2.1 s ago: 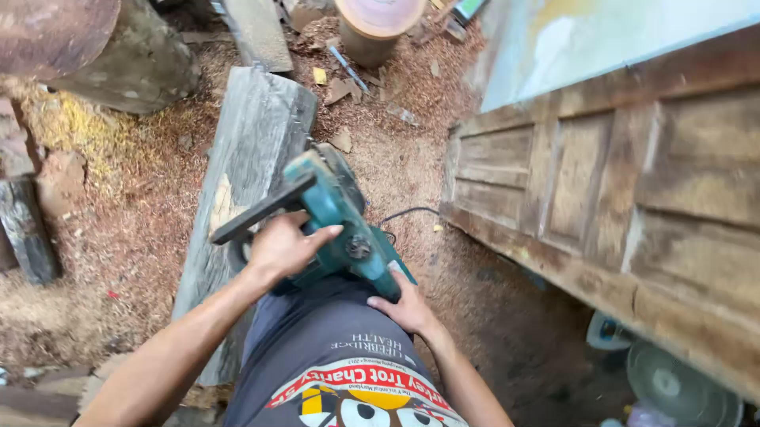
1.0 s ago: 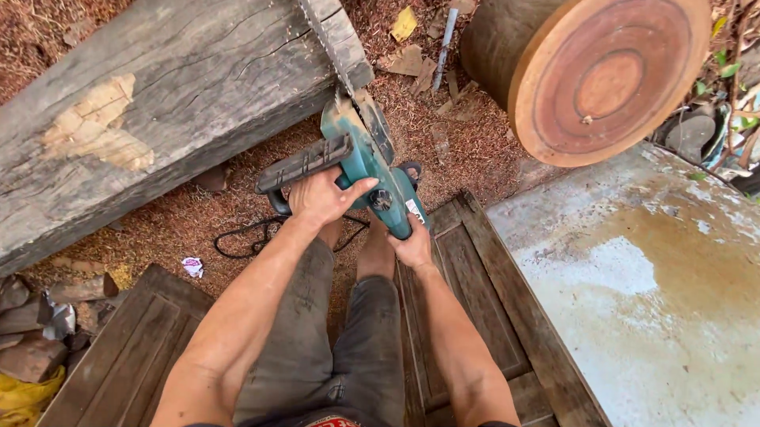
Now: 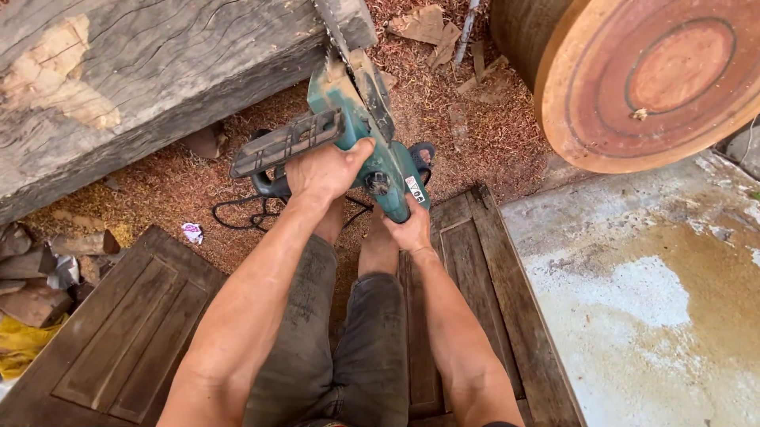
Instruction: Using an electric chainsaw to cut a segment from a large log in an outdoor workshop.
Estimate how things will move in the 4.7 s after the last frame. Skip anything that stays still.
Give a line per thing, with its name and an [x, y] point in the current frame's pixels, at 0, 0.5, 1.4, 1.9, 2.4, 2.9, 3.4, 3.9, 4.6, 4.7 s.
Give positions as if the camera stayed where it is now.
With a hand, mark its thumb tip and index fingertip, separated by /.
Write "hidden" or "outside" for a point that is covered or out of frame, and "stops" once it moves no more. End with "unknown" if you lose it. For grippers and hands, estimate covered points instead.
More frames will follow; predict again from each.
teal electric chainsaw: [354, 133] [345, 132] [346, 162] [339, 169] [199, 144] [202, 98] [259, 30] stops
left hand: [373, 144]/[341, 140] [372, 144]/[340, 144] [328, 173]/[288, 127] [353, 159]/[328, 159] [165, 119]/[187, 149] [130, 50]/[157, 87] [404, 148]/[395, 94] [278, 58]/[299, 56] unknown
right hand: [382, 215]/[396, 198] [385, 212]/[396, 198] [391, 227]/[400, 201] [387, 233]/[399, 209] [322, 197]/[331, 158] [405, 250]/[417, 232] [358, 232]/[362, 223] [402, 238]/[403, 232] [608, 327]/[633, 324] [609, 312]/[630, 304]

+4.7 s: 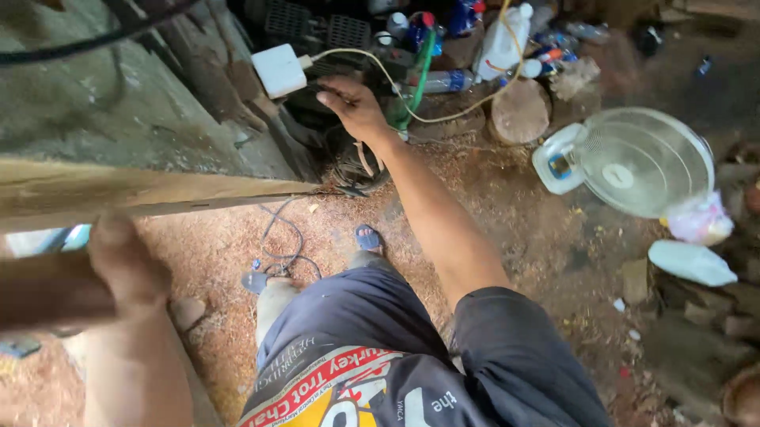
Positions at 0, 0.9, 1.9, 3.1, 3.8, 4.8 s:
teal electric chainsaw: [53, 241] [53, 241] [53, 241] outside [165, 144] [173, 166]
left hand: [81, 205]/outside [171, 144]/outside [227, 391]/[227, 408] [135, 265]/[161, 270] [187, 144]/[209, 170] [179, 158]/[200, 185]
right hand: [319, 98]/[317, 84] [366, 77]/[368, 68] [412, 195]/[409, 193] [194, 227]/[177, 203] [267, 150]/[273, 136] [262, 165]/[267, 158]

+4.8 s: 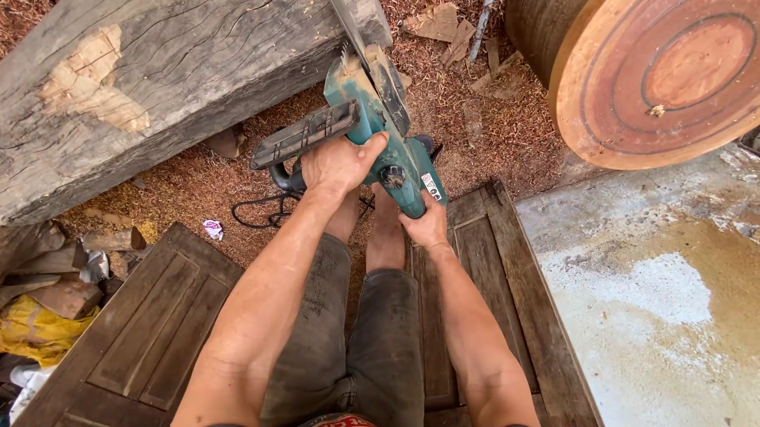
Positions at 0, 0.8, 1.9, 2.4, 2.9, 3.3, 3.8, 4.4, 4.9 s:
left hand: [387, 139]/[354, 138] [386, 137]/[356, 129] [383, 125]/[350, 131] [380, 120]/[343, 122] [376, 115]/[343, 126] [377, 113]/[341, 122] [384, 113]/[351, 126] [382, 110]/[349, 128] [383, 106]/[347, 125]
right hand: [401, 212]/[411, 198] [403, 212]/[413, 196] [404, 216]/[416, 200] [403, 218]/[413, 202] [404, 222]/[409, 208] [403, 225]/[413, 206] [408, 227]/[415, 211] [409, 236]/[421, 216] [399, 230]/[426, 215]

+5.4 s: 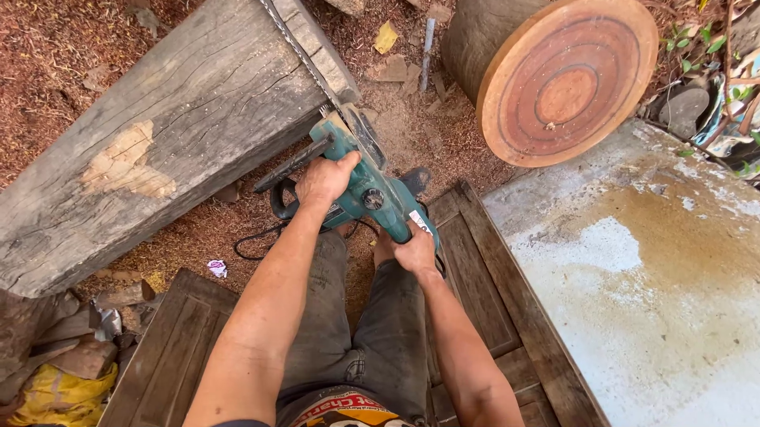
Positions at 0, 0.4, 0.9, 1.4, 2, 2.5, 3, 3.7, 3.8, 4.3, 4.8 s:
teal electric chainsaw: [356, 173] [356, 169] [352, 171] [347, 165] [348, 167] [349, 171] [346, 170] [338, 171] [338, 168] stops
left hand: [356, 153]/[327, 170] [364, 159]/[332, 170] [361, 162]/[336, 172] [359, 168]/[340, 174] [363, 168]/[351, 170] [335, 161]/[350, 164] [358, 167]/[341, 165] [317, 189]/[309, 177] [318, 186]/[310, 175] [323, 182]/[316, 174] [321, 181]/[317, 175]
right hand: [392, 238]/[401, 226] [394, 233]/[399, 221] [387, 224]/[393, 214] [379, 224]/[386, 209] [378, 224]/[387, 200] [378, 224]/[390, 200] [374, 227]/[386, 211] [374, 236]/[377, 221] [374, 237]/[379, 225] stops

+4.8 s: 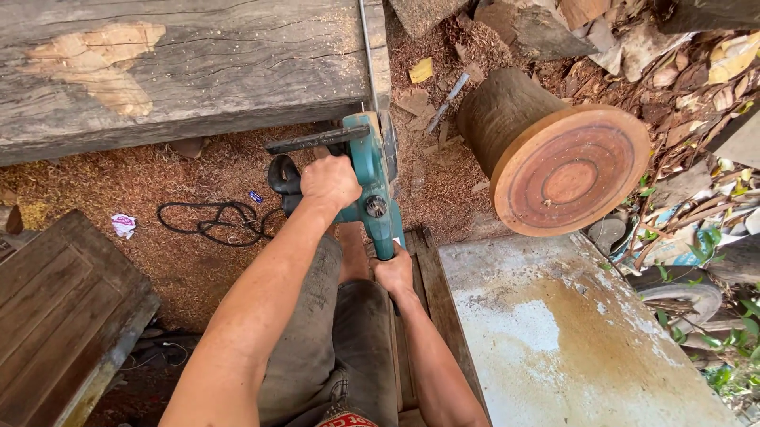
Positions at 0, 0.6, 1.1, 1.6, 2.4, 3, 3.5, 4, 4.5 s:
teal electric chainsaw: [369, 180] [370, 179] [370, 177] [365, 177] [359, 180] [358, 181] [350, 179] stops
left hand: [347, 187]/[343, 179] [347, 184]/[343, 180] [349, 181]/[344, 175] [348, 181]/[342, 177] [347, 193]/[337, 181] [355, 204]/[342, 188] [353, 207]/[347, 193] [346, 207]/[330, 186] [346, 205]/[333, 182]
right hand: [373, 260]/[380, 252] [370, 262]/[379, 252] [370, 260]/[383, 251] [371, 262]/[383, 250] [364, 256]/[373, 240] [366, 244]/[368, 231] [361, 243]/[364, 221] [359, 235]/[368, 212] [351, 224]/[364, 209]

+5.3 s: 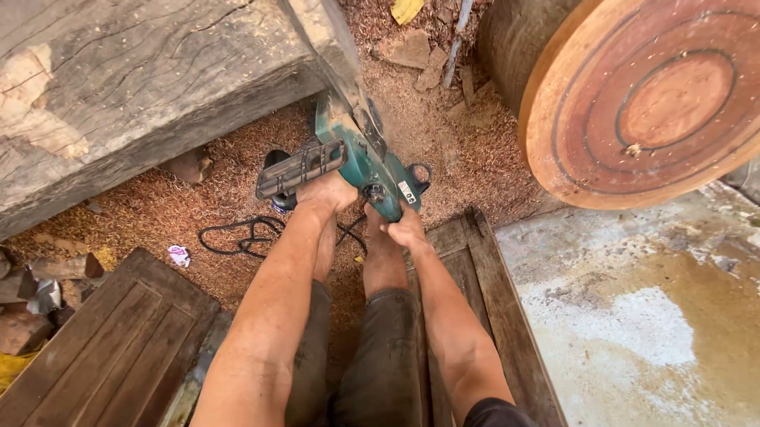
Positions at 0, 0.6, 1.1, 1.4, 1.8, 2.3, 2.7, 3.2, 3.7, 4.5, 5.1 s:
teal electric chainsaw: [356, 157] [365, 164] [370, 165] [370, 162] [369, 162] [362, 162] [352, 165] [345, 157] [341, 154] [344, 159] [350, 165]
left hand: [350, 184]/[344, 155] [349, 188]/[336, 165] [348, 188]/[340, 170] [344, 189]/[341, 178] [347, 187]/[338, 173] [344, 186]/[335, 177] [370, 170]/[338, 171] [365, 166]/[331, 169] [366, 164]/[335, 165] stops
right hand: [380, 226]/[391, 202] [388, 233]/[399, 218] [395, 242]/[403, 230] [398, 243]/[402, 234] [397, 247]/[400, 236] [376, 236]/[401, 221] [380, 228]/[389, 216] [378, 232]/[382, 200] [378, 225]/[382, 197] [377, 218]/[382, 198] [385, 231]/[385, 208]

